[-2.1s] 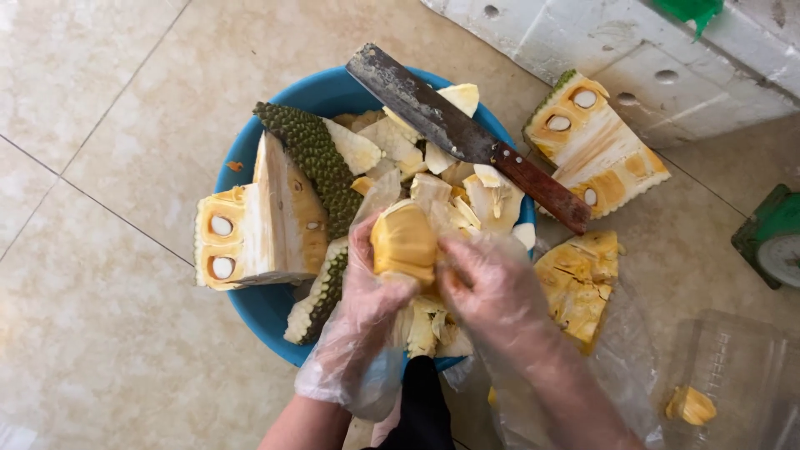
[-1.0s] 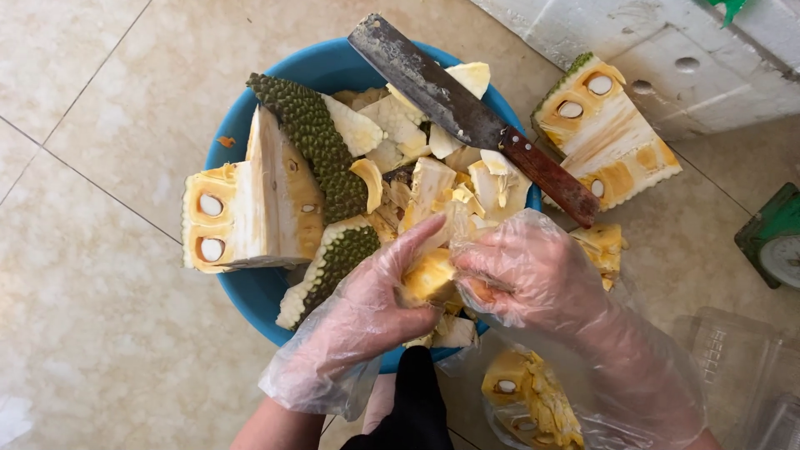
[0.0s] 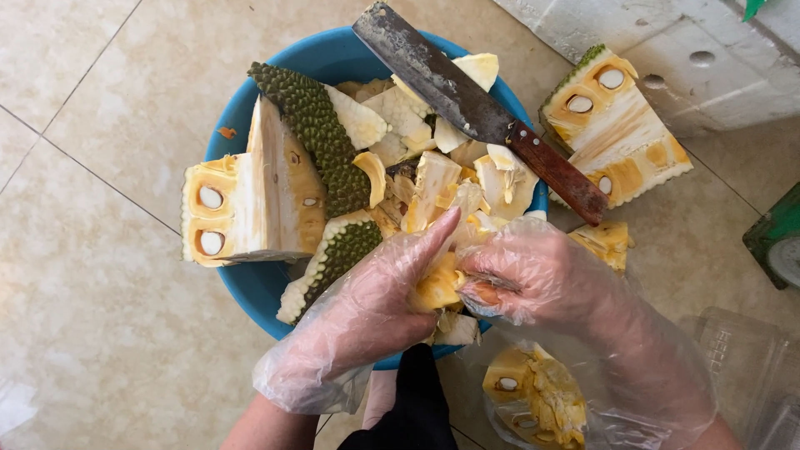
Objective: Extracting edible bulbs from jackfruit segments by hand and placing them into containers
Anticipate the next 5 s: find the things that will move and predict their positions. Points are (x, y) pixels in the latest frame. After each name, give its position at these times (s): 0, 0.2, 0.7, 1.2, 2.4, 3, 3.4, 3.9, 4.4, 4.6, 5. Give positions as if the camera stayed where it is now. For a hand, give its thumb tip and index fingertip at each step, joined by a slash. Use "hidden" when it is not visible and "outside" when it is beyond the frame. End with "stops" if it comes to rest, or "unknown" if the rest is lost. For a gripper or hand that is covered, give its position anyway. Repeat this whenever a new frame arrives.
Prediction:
yellow jackfruit bulb: (438, 285) (441, 286) (450, 287) (449, 281) (452, 274) (452, 268) (440, 280) (395, 272) (412, 288) (417, 290) (422, 297)
small orange-handled knife: (481, 289) (488, 284) (488, 283) (488, 275) (491, 271) (514, 262) (520, 247) (492, 280) (485, 300) (491, 301) (488, 313)
left hand: (418, 319)/(457, 210) (419, 318)/(458, 214) (414, 294)/(472, 220) (421, 293)/(461, 209) (435, 296)/(473, 240) (426, 293)/(481, 227) (448, 307)/(454, 244) (378, 309)/(391, 233) (404, 327)/(403, 256) (407, 329)/(408, 258) (417, 338)/(416, 264)
right hand: (465, 288)/(464, 270) (470, 285)/(466, 276) (479, 286)/(489, 287) (474, 276)/(463, 267) (485, 260)/(467, 251) (488, 262)/(472, 227) (497, 256)/(501, 246) (471, 265)/(473, 235) (458, 301)/(459, 275) (462, 299)/(464, 278) (471, 302)/(470, 286)

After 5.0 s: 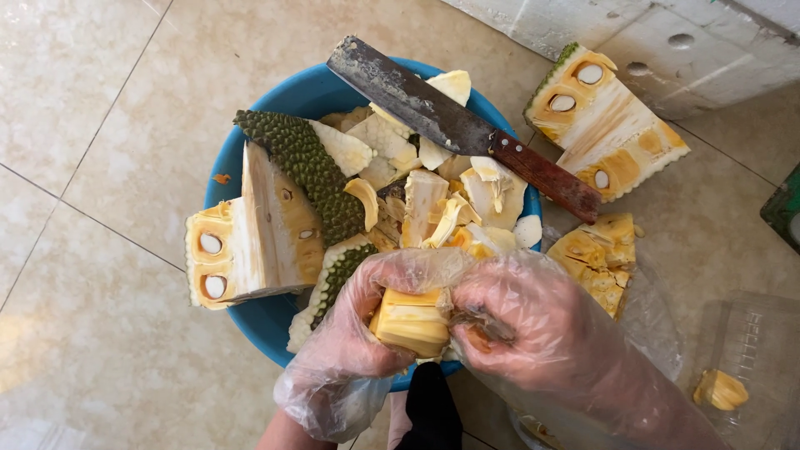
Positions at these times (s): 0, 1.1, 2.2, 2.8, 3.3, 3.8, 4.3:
yellow jackfruit bulb: (411, 320) (433, 331) (347, 276) (319, 269) (396, 299) (409, 273) (401, 273)
small orange-handled knife: (478, 330) hidden hidden (468, 305) (451, 301) (455, 303) hidden
left hand: (410, 362)/(403, 288) (442, 355)/(459, 306) (325, 284)/(348, 239) (328, 246)/(341, 240) (345, 279)/(391, 225) (415, 315)/(414, 232) (368, 311)/(401, 234)
right hand: (460, 320)/(456, 305) (527, 282)/(528, 279) (436, 320)/(424, 295) (475, 303)/(444, 281) (417, 305)/(401, 269) (444, 296)/(429, 262) (481, 259)/(478, 232)

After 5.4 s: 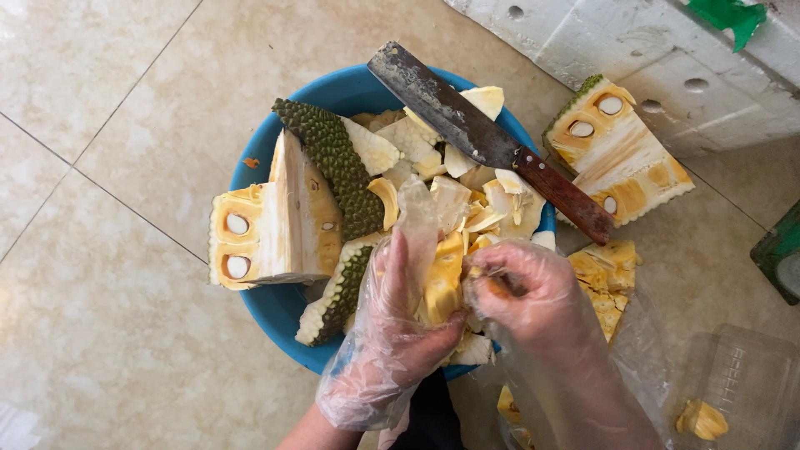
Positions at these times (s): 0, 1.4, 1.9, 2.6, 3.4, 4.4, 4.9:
yellow jackfruit bulb: (444, 280) (424, 259) (430, 273) (436, 275) (419, 238) (455, 292) outside
small orange-handled knife: (496, 285) (477, 290) (471, 288) (483, 280) hidden hidden hidden
left hand: (458, 318)/(394, 238) (435, 296)/(417, 229) (451, 300)/(423, 232) (453, 304)/(433, 228) (423, 273)/(402, 211) (405, 306)/(439, 240) outside
right hand: (475, 286)/(472, 268) (469, 278)/(458, 261) (468, 276)/(464, 263) (479, 267)/(471, 257) (486, 256)/(500, 230) (552, 348)/(650, 259) outside/(787, 436)

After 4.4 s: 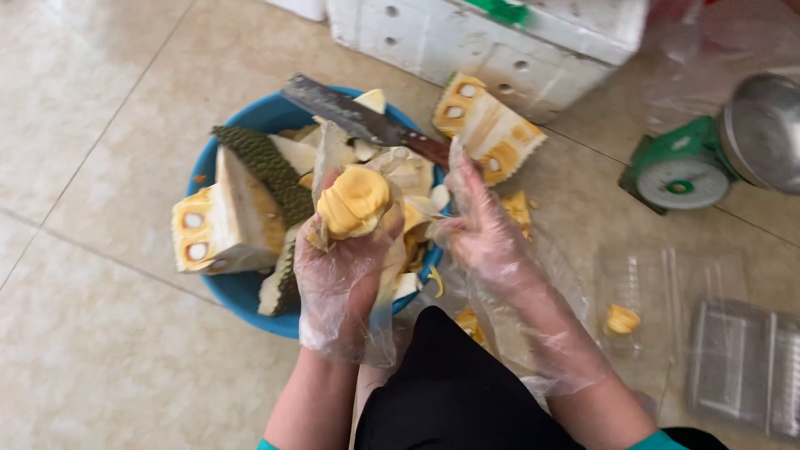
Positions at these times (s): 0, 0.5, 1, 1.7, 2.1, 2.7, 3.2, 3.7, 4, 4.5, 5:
yellow jackfruit bulb: (354, 202) (619, 303) (639, 291) (624, 297) stops
jackfruit piece with white fibers: hidden (383, 243) (383, 243) (383, 243) (355, 252) (402, 208) (372, 224) (381, 248) (383, 251) (385, 253) (386, 264)
small orange-handled knife: hidden hidden hidden hidden hidden hidden (406, 213) (402, 228) (406, 235) (400, 233) (416, 191)
left hand: (319, 213)/(337, 174) (582, 293)/(588, 167) (476, 195)/(419, 153) (282, 172)/(259, 137) (192, 179)/(214, 155) (354, 233)/(334, 177) (381, 255)/(357, 189) (363, 240)/(368, 203) (374, 233)/(380, 201) (368, 231)/(378, 214) (363, 235)/(370, 225)
right hand: (434, 234)/(463, 151) (632, 311)/(647, 288) (618, 315)/(616, 298) (334, 292)/(337, 230) (380, 260)/(348, 237) (379, 250)/(382, 163) (389, 216)/(378, 202) (383, 218)/(368, 205) (393, 230)/(376, 213) (393, 224)/(373, 214) (402, 189)/(399, 182)

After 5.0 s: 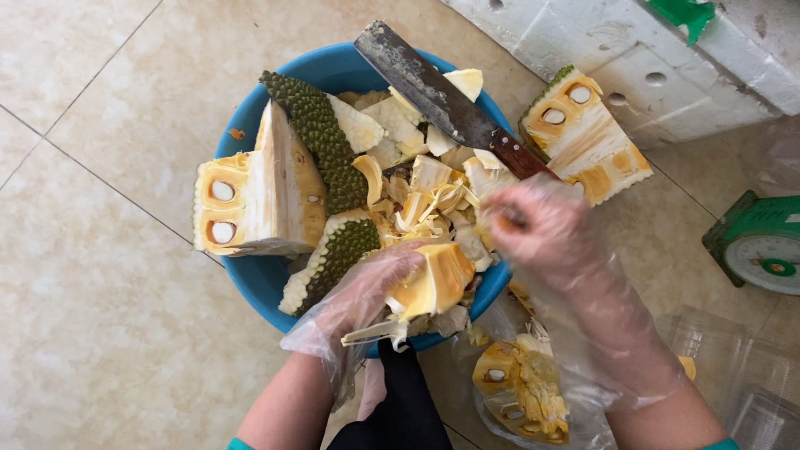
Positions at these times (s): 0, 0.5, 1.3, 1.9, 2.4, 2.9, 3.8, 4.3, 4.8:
jackfruit piece with white fibers: (432, 280) (409, 243) (441, 243) (444, 248) stops
small orange-handled knife: (508, 221) (473, 262) (496, 259) (496, 267) (495, 266) (493, 262) (506, 252) hidden hidden
left hand: (427, 257)/(430, 237) (403, 238)/(415, 231) (438, 256)/(422, 210) (459, 281)/(425, 192) (471, 291)/(431, 218) (465, 282)/(432, 222) (475, 280)/(425, 220) (472, 277)/(422, 224) (473, 290)/(429, 236)
right hand: (489, 212)/(487, 203) (466, 253)/(456, 237) (472, 253)/(476, 237) (470, 263)/(468, 239) (475, 251)/(480, 236) (488, 246)/(476, 233) (483, 247)/(483, 239) (483, 252)/(487, 237) (488, 261)/(496, 257)

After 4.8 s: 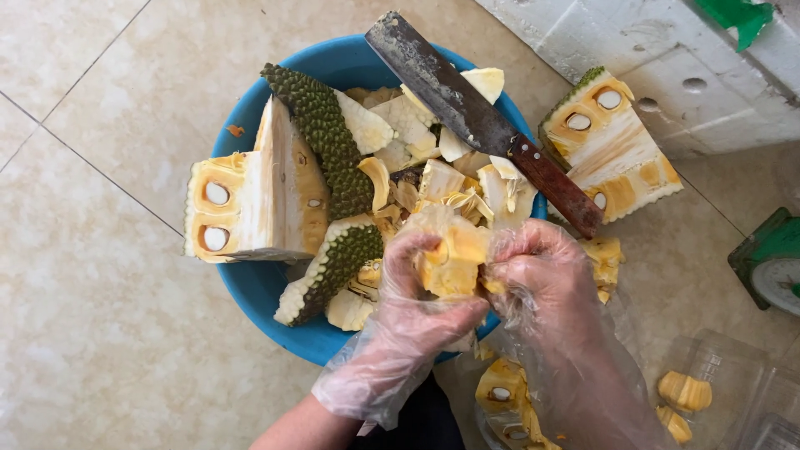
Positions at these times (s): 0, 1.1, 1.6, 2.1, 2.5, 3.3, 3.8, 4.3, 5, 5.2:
jackfruit piece with white fibers: (452, 261) (417, 280) (424, 278) (427, 272) (406, 268) (371, 277) (390, 257) (428, 354) (562, 406) (500, 281)
small orange-handled knife: hidden (478, 293) (486, 292) hidden hidden hidden (436, 320) outside (661, 448) (573, 328)
left hand: (480, 305)/(434, 243) (376, 274)/(423, 223) (399, 275)/(426, 230) (417, 273)/(422, 227) (388, 254)/(399, 220) (349, 265)/(362, 235) (368, 246)/(375, 213) (395, 353)/(393, 323) (597, 441)/(574, 316) (514, 295)/(492, 219)
right hand: (498, 273)/(507, 269) (456, 294)/(452, 258) (465, 296)/(460, 254) (470, 280)/(448, 266) (531, 251)/(525, 227) (408, 193)/(374, 169) (410, 350)/(417, 281) outside/(500, 416) outside/(626, 406) (535, 330)/(546, 297)

